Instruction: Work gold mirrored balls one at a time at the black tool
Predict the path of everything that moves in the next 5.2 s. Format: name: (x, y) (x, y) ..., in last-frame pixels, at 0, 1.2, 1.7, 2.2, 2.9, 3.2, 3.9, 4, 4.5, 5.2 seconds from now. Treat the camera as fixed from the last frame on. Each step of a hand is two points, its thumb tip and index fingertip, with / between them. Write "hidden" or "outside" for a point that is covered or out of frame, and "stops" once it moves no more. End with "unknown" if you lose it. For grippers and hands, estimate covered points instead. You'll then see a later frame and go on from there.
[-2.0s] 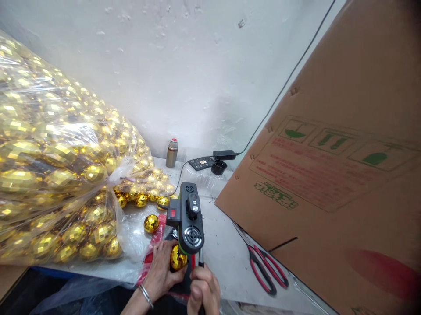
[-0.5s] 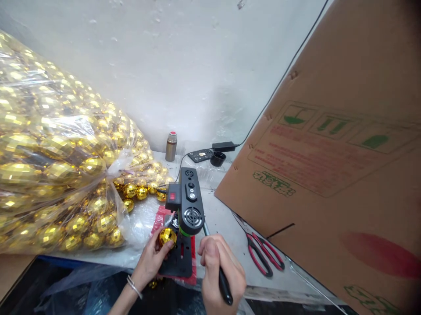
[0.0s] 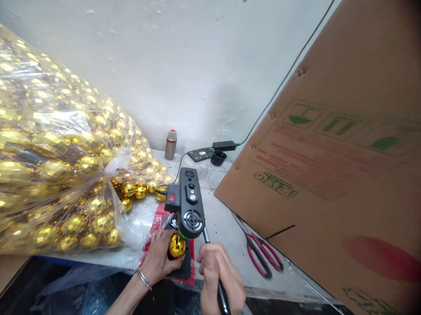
gold mirrored ball: (176, 246) (176, 245) (176, 245) (176, 248) (153, 271) (153, 271) (153, 271) (153, 271) hidden hidden
gold mirrored ball: hidden hidden hidden hidden hidden (137, 205) (153, 244) (151, 241) (152, 258) (163, 249)
black-handled drill press lever: (216, 276) (207, 273) (206, 274) (212, 276) (210, 276) (209, 277) (210, 279) (210, 278) (211, 280) (219, 272)
left hand: (178, 254)/(178, 237) (180, 255)/(179, 237) (180, 255)/(179, 237) (179, 256)/(179, 237) (124, 204)/(130, 200) (141, 210)/(141, 198) (157, 249)/(160, 226) (157, 244)/(158, 224) (150, 244)/(158, 247) (170, 246)/(165, 230)
right hand: (208, 254)/(195, 272) (207, 267)/(191, 278) (204, 271)/(189, 280) (207, 259)/(194, 272) (204, 258)/(193, 276) (203, 259)/(192, 276) (204, 260)/(194, 275) (203, 260)/(194, 275) (203, 261)/(193, 275) (208, 248)/(198, 267)

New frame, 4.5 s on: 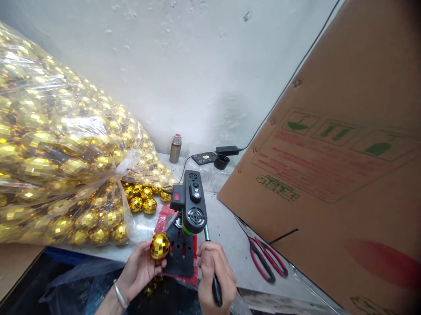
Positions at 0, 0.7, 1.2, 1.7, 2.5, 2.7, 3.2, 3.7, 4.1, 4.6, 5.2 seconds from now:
gold mirrored ball: (160, 246) (169, 241) (176, 246) (180, 243) (180, 242) (180, 242) (180, 242) (180, 243) (180, 243) (153, 281) hidden
gold mirrored ball: (150, 207) (150, 207) (150, 207) (150, 207) (150, 207) (150, 207) (150, 207) (150, 207) (150, 207) (152, 208) (163, 231)
black-handled drill press lever: (213, 270) (220, 262) (218, 266) (217, 268) (210, 265) (209, 265) (209, 266) (204, 270) (215, 266) (213, 268) (222, 260)
left hand: (155, 241)/(162, 244) (174, 244)/(169, 230) (178, 257)/(174, 237) (184, 254)/(183, 236) (183, 254)/(183, 237) (183, 255)/(182, 236) (182, 254)/(182, 237) (183, 252)/(182, 238) (183, 255)/(181, 236) (158, 212)/(154, 205) (162, 227)/(164, 223)
right hand: (206, 254)/(196, 266) (210, 241)/(201, 257) (209, 244)/(200, 259) (209, 250)/(198, 264) (208, 259)/(193, 271) (208, 260)/(193, 271) (208, 260)/(193, 271) (203, 263)/(191, 270) (210, 251)/(197, 260) (206, 251)/(196, 265) (212, 239)/(203, 258)

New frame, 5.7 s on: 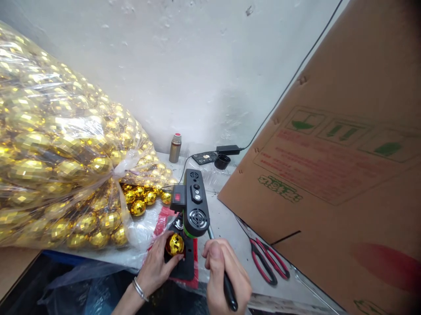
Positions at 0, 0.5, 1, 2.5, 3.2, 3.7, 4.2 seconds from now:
black-handled drill press lever: (223, 271) (221, 273) (216, 271) (209, 269) (205, 270) (223, 268) (215, 274)
left hand: (178, 254)/(173, 234) (181, 254)/(178, 236) (181, 257)/(182, 240) (182, 256)/(182, 239) (183, 256)/(182, 242) (181, 257)/(180, 237) (158, 280)/(161, 264)
right hand: (213, 249)/(203, 266) (213, 249)/(201, 265) (210, 256)/(198, 274) (209, 268)/(196, 276) (202, 269)/(190, 275) (214, 247)/(201, 262) (210, 253)/(197, 270)

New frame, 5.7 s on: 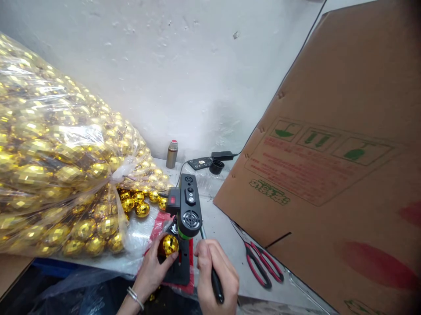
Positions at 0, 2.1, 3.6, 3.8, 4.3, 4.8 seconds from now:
gold mirrored ball: (170, 246) (177, 253) (177, 253) (177, 253) hidden hidden
black-handled drill press lever: (212, 269) (203, 267) (197, 264) (207, 264) (207, 268) (206, 272)
left hand: (174, 250)/(168, 234) (177, 263)/(178, 245) stops
right hand: (203, 248)/(193, 262) (204, 266)/(190, 276) (193, 269)/(185, 277) (201, 254)/(191, 268) unknown

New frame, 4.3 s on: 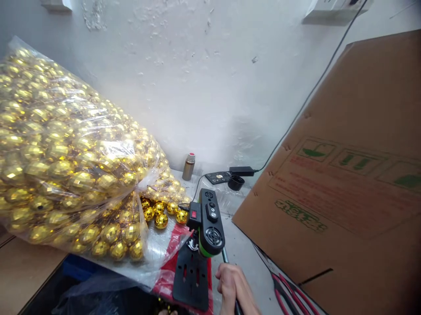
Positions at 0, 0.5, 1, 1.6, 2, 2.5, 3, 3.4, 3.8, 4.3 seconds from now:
gold mirrored ball: (161, 221) (161, 217) (178, 261) (189, 262) (187, 268) (182, 280) (177, 298) outside outside outside
black-handled drill press lever: (232, 292) (233, 296) (242, 283) (239, 294) (239, 295) (239, 295) (236, 284) stops

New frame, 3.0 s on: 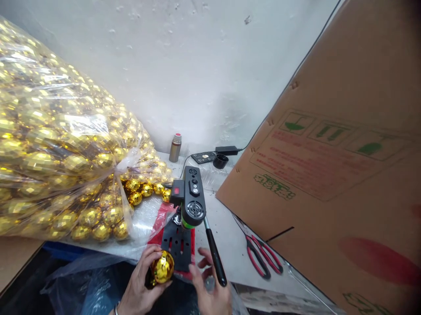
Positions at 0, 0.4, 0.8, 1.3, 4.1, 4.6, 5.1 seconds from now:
gold mirrored ball: (162, 267) (179, 289) (186, 297) (186, 296) hidden hidden hidden
gold mirrored ball: hidden hidden hidden hidden hidden (148, 205) (157, 261)
left hand: (165, 274)/(161, 255) (171, 302)/(170, 276) (179, 310)/(178, 281) (179, 309)/(179, 282) (152, 201)/(155, 193) (151, 203)/(151, 199) (159, 261)/(151, 251)
right hand: (192, 265)/(198, 251) (176, 305)/(178, 268) outside/(184, 276) outside/(183, 276) unknown

